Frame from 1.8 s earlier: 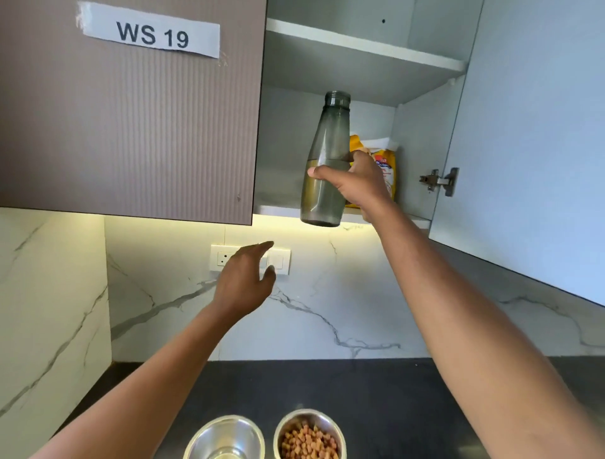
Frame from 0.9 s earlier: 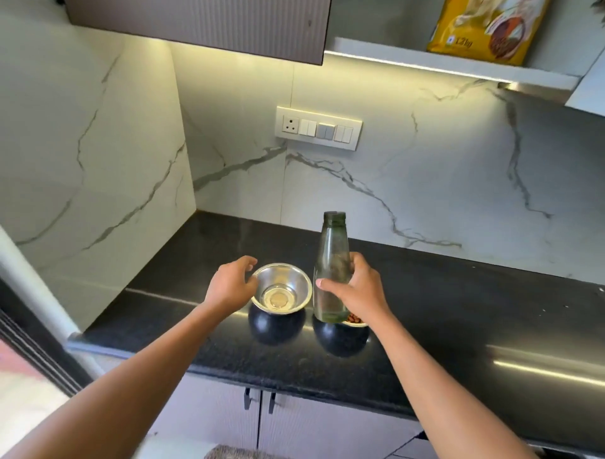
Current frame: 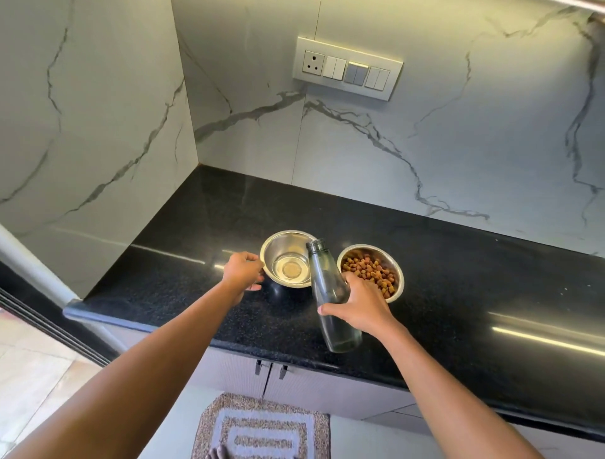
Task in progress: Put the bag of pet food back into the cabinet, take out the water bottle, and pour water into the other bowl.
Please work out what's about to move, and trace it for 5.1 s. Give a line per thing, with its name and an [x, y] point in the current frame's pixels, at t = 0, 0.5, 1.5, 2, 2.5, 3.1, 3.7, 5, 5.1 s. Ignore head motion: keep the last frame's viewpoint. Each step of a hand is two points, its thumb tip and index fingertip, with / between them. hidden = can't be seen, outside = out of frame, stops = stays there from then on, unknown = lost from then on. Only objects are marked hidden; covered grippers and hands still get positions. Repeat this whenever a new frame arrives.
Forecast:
translucent grey-green water bottle: [333, 298] [334, 304] [333, 313] [332, 313] [333, 311] [331, 314] [334, 311] [320, 310] [318, 309]
left hand: [260, 264]/[261, 264] [254, 258]/[258, 263] [271, 266]/[243, 267] stops
right hand: [316, 309]/[334, 286] [319, 314]/[336, 296] [319, 321]/[334, 306] [318, 319]/[334, 308] [321, 317]/[336, 307] [319, 318]/[333, 309] [323, 313]/[339, 307] [310, 311]/[326, 306] [309, 312]/[324, 305]

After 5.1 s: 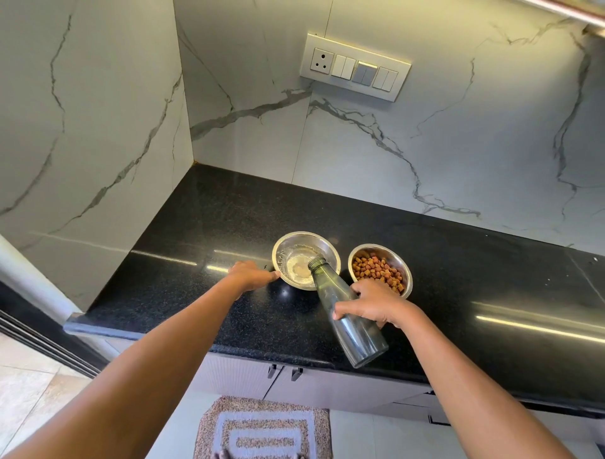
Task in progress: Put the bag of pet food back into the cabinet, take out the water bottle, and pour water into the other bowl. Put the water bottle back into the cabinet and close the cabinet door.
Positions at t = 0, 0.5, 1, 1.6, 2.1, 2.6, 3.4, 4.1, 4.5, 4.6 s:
translucent grey-green water bottle: [347, 313] [338, 299] [376, 228] outside outside outside outside stops
left hand: [282, 272]/[255, 273] [276, 271]/[255, 272] [328, 214]/[327, 208] outside outside outside outside outside outside outside
right hand: [334, 315]/[345, 307] [326, 311]/[337, 287] [358, 245]/[377, 214] outside outside outside outside unknown

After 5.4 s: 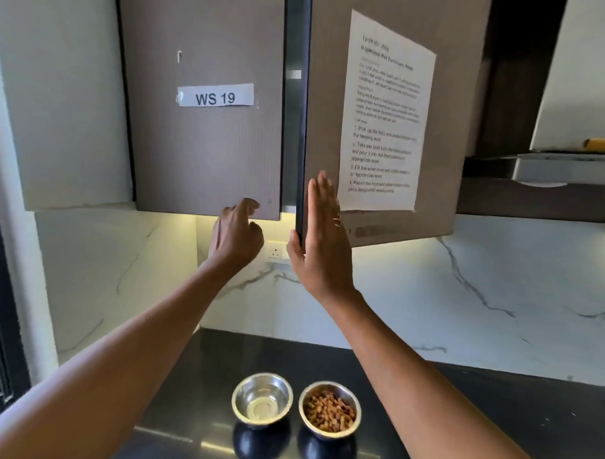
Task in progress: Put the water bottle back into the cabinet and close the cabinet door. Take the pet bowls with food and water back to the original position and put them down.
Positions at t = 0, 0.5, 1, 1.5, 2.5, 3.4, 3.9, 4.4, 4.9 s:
steel water bowl: [262, 399] [262, 399] [262, 399] [262, 399] [263, 403] [259, 405] [220, 410] outside outside
steel bowl of kibble: [330, 410] [330, 410] [330, 410] [330, 410] [330, 412] [323, 405] [290, 396] [205, 424] outside
brown cabinet door with instruction sheet: [389, 112] [364, 126] [368, 134] [358, 149] [358, 149] [358, 149] [358, 149] hidden hidden
left hand: [248, 227]/[255, 206] [245, 215]/[258, 191] [251, 235]/[262, 203] [252, 246]/[261, 212] [238, 404]/[238, 420] [233, 414]/[241, 422] [190, 426]/[200, 434] outside outside
right hand: [298, 223]/[319, 184] [273, 219]/[289, 186] [295, 226]/[289, 194] [297, 237]/[289, 201] [358, 405]/[365, 411] [350, 404]/[346, 416] [315, 389]/[313, 403] [235, 412]/[233, 429] outside

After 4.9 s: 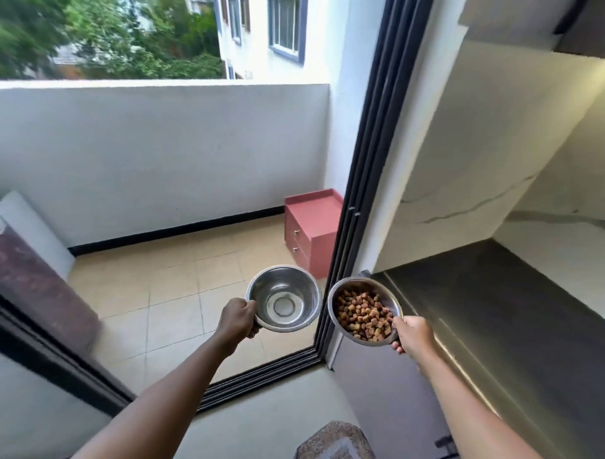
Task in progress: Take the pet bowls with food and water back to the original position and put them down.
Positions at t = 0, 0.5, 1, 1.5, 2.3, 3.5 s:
steel water bowl: [284, 299] [213, 269] [180, 230] [166, 195] [177, 176] [206, 243]
steel bowl of kibble: [365, 311] [282, 260] [240, 216] [220, 188] [215, 167] [234, 231]
left hand: [250, 310]/[257, 323] [181, 286]/[187, 291] [154, 241]/[158, 243] [143, 201]/[146, 203] [159, 176]/[163, 179] [195, 239]/[197, 241]
right hand: [397, 324]/[395, 335] [309, 264]/[308, 273] [264, 220]/[263, 225] [244, 196]/[241, 199] [232, 173]/[230, 177] [245, 236]/[244, 237]

